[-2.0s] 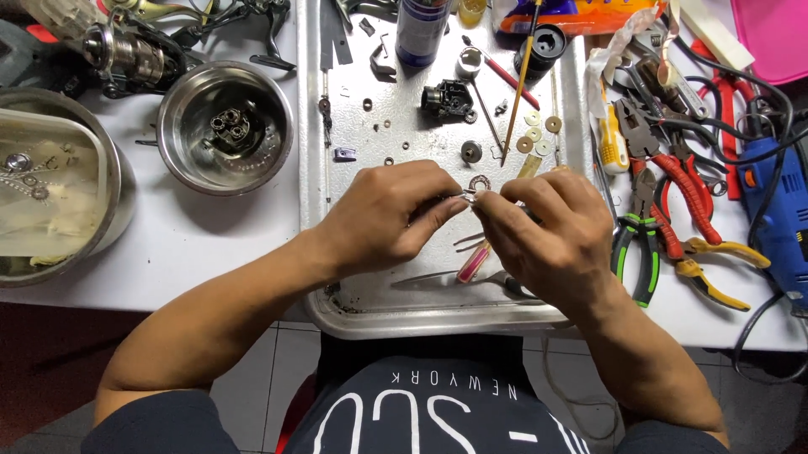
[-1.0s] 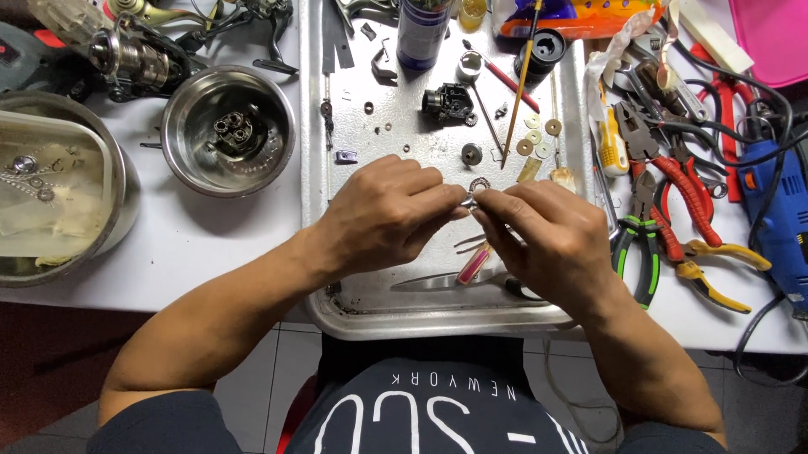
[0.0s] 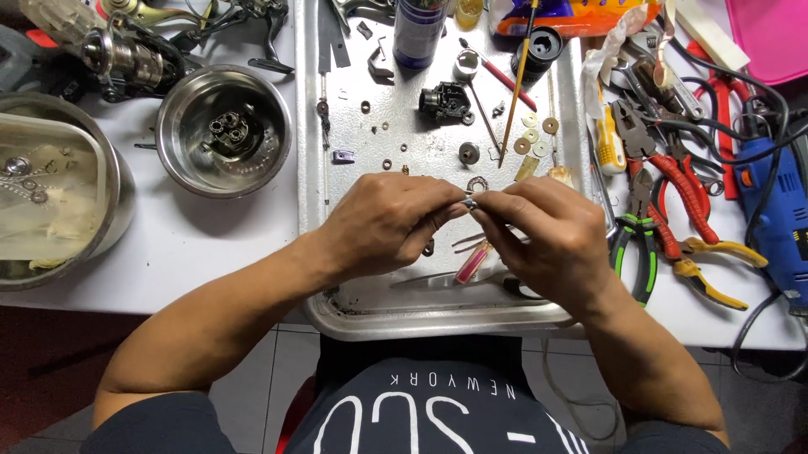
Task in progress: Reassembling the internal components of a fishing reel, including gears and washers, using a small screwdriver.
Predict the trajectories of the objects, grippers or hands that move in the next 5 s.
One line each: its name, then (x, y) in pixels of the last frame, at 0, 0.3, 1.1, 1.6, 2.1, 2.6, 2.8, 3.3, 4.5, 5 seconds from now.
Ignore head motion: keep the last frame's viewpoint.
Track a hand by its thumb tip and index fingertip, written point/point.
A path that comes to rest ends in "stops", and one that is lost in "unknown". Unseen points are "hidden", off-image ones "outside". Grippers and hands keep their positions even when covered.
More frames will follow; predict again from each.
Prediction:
small black and orange screwdriver: (499, 217) (501, 221) (504, 220) (528, 218) (532, 210) (529, 207) (529, 206) (530, 208) (506, 213) (492, 216)
curved wire bail arm: (429, 242) (425, 244) (430, 235) (434, 229) (419, 194) hidden hidden hidden (391, 235) (403, 243)
left hand: (460, 204)/(464, 208) (457, 206)/(459, 210) (458, 204)/(458, 211) (445, 188)/(461, 201) (436, 185)/(435, 181) (396, 179)/(376, 195) (389, 180)/(375, 195) (389, 165)/(372, 194) (441, 175)/(451, 193) (445, 190)/(443, 200)
right hand: (482, 208)/(475, 202) (480, 209)/(473, 203) (479, 208)/(472, 206) (491, 204)/(484, 202) (498, 196)/(493, 194) (496, 197)/(496, 193) (497, 198)/(494, 194) (496, 201)/(494, 194) (481, 203)/(470, 194) (476, 201)/(465, 200)

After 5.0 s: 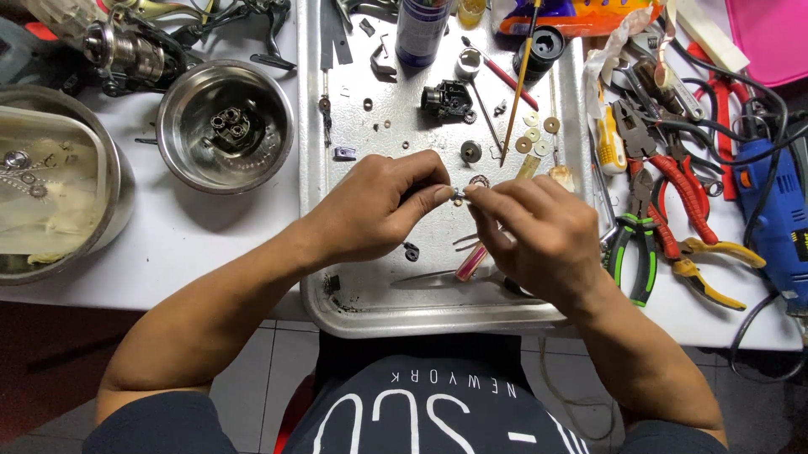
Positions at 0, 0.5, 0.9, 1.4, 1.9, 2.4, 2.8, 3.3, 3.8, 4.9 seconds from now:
small black and orange screwdriver: (495, 214) (509, 211) (524, 203) (506, 211) stops
curved wire bail arm: (405, 241) (407, 245) (416, 218) (412, 236) (406, 233) (411, 234) stops
right hand: (479, 199)/(468, 199) (480, 208)/(468, 197) (492, 202)/(486, 181) (492, 200)/(477, 192) (489, 201)/(473, 198) (487, 193)/(474, 189) (480, 203)/(469, 196) (482, 193)/(474, 189) (483, 201)/(472, 195) (481, 201)/(467, 195)

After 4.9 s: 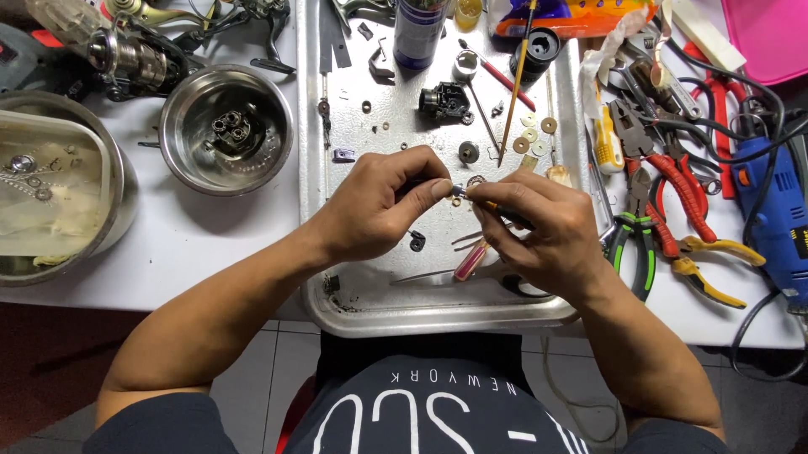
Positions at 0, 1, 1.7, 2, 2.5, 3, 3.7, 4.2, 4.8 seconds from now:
small black and orange screwdriver: (505, 213) (504, 212) (502, 213) (505, 213) (535, 194) (523, 196) (529, 192) (519, 213) (538, 184)
curved wire bail arm: (412, 233) (410, 235) (409, 235) (409, 235) (451, 192) (455, 188) (462, 192) (410, 226) (380, 85)
left hand: (448, 180)/(451, 194) (446, 181)/(447, 196) (446, 184)/(450, 197) (447, 185)/(448, 198) (425, 153)/(445, 159) (437, 190)/(449, 184) (435, 174)/(459, 176) (436, 170)/(458, 181) (377, 105)/(377, 107)
right hand: (478, 201)/(464, 195) (478, 198)/(465, 192) (476, 202)/(464, 196) (480, 200)/(466, 194) (498, 197)/(494, 176) (493, 200)/(483, 199) (498, 196)/(492, 198) (496, 214)/(481, 201) (515, 184)/(510, 173)

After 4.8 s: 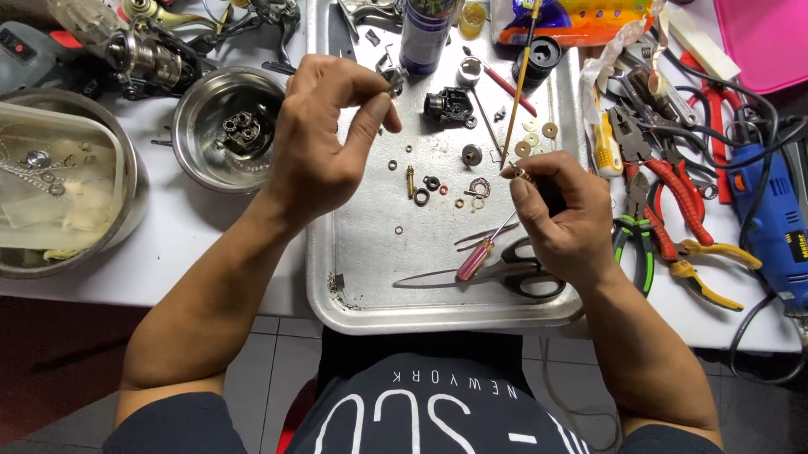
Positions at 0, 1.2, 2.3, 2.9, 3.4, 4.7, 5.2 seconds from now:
small black and orange screwdriver: (539, 184) (528, 192) (521, 195) (516, 197) (525, 201) (523, 213) (519, 210)
curved wire bail arm: (389, 86) (370, 85) (364, 165) (372, 162) (349, 133) stops
small brass line roller: hidden hidden (372, 114) hidden hidden (477, 200) (476, 198)
left hand: (385, 106)/(385, 107) (371, 109)/(364, 112) (377, 127)/(370, 107) (373, 99)/(356, 127) (457, 192)/(461, 180) (467, 198)/(479, 196) (468, 201)/(474, 196)
right hand: (517, 184)/(512, 174) (503, 189)/(500, 182) (495, 192)/(493, 181) (488, 195)/(489, 186) (492, 204)/(495, 177) (494, 206)/(488, 192) (505, 201)/(494, 193)

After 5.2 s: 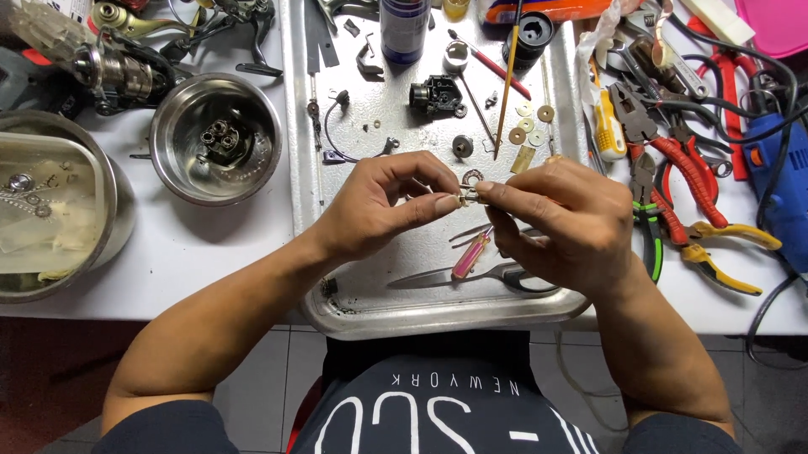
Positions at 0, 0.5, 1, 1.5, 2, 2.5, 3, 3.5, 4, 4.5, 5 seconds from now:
small black and orange screwdriver: (508, 208) (508, 211) (501, 218) (510, 224) (508, 223) (507, 218) (504, 218) (504, 219) (495, 225) (507, 230) (495, 214)
small brass line roller: (462, 197) (453, 197) (452, 200) (451, 214) (450, 216) (447, 212) (446, 211) (447, 213) (446, 213) (449, 220) (449, 202)
left hand: (454, 201)/(461, 194) (449, 204)/(451, 193) (449, 207)/(451, 193) (453, 223)/(454, 204) (454, 216)/(453, 206) (451, 208)/(450, 203) (451, 211)/(451, 201) (449, 214)/(449, 200) (450, 220)/(446, 203) (454, 222)/(451, 210) (449, 212)/(445, 192)
right hand: (493, 199)/(479, 192) (481, 207)/(473, 189) (477, 211)/(472, 199) (484, 226)/(468, 217) (482, 228)/(469, 219) (478, 218)/(466, 213) (474, 219)/(464, 209) (474, 220)/(464, 209) (473, 217)/(465, 204) (475, 235)/(461, 223) (473, 207)/(470, 194)

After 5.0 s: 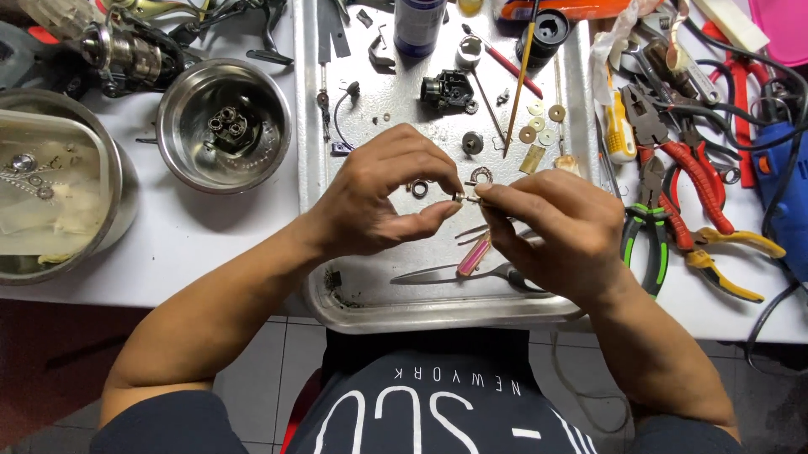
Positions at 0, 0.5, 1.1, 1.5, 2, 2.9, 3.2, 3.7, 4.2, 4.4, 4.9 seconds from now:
small black and orange screwdriver: (505, 212) (523, 219) (527, 211) (527, 207) (526, 215) (513, 208) (515, 207) (540, 204) (525, 226) (523, 226) (520, 222)
small brass line roller: (458, 198) (457, 206) (472, 209) (474, 207) (477, 220) (475, 228) (476, 229) (470, 221) (472, 224) (471, 223) (464, 213)
left hand: (458, 208)/(455, 188) (455, 214)/(461, 198) (462, 205)/(479, 208) (475, 209)/(491, 215) (472, 226)/(487, 228) (478, 236)/(481, 219) (479, 235)/(487, 219) (471, 227)/(483, 217) (473, 233)/(485, 220) (472, 232)/(481, 219) (467, 223)/(468, 204)
right hand: (483, 204)/(481, 191) (504, 220)/(483, 217) (491, 220)/(488, 196) (476, 209)/(479, 198) (479, 219)/(481, 207) (487, 222)/(481, 221) (481, 219)/(486, 212) (514, 209)/(512, 188) (502, 220)/(499, 214) (502, 217)/(496, 217) (489, 220)/(492, 208)

